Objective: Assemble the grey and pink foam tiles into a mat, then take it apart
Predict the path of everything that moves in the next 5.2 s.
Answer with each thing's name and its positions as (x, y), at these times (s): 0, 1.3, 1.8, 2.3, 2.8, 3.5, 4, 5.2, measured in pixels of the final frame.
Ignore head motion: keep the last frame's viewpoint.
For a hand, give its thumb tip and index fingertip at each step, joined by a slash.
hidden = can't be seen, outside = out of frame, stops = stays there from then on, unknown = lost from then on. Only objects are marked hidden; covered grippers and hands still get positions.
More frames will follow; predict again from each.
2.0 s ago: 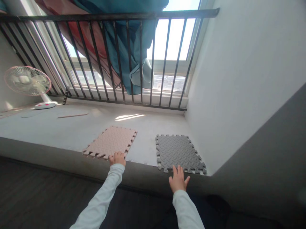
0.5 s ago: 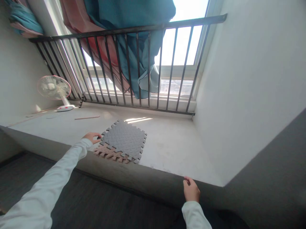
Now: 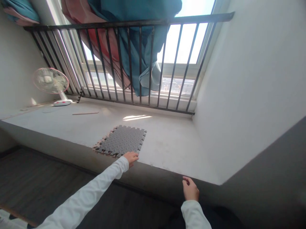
left hand: (132, 164)/(138, 160) (124, 158)/(126, 158) (129, 156)/(134, 153) (129, 157)/(133, 155) unknown

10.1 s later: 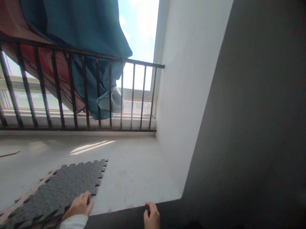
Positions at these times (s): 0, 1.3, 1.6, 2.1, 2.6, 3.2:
grey foam tile: (65, 190) (121, 192) (135, 187) (150, 181) stops
left hand: (89, 198)/(90, 199) outside/(98, 215) (110, 219)/(114, 206) (131, 209)/(133, 198) (129, 211)/(132, 198) (68, 218)/(68, 212)
right hand: (149, 211)/(143, 205) (154, 211)/(152, 204) (152, 213)/(149, 205) (156, 217)/(153, 208) (156, 220)/(153, 210) (152, 215)/(150, 210)

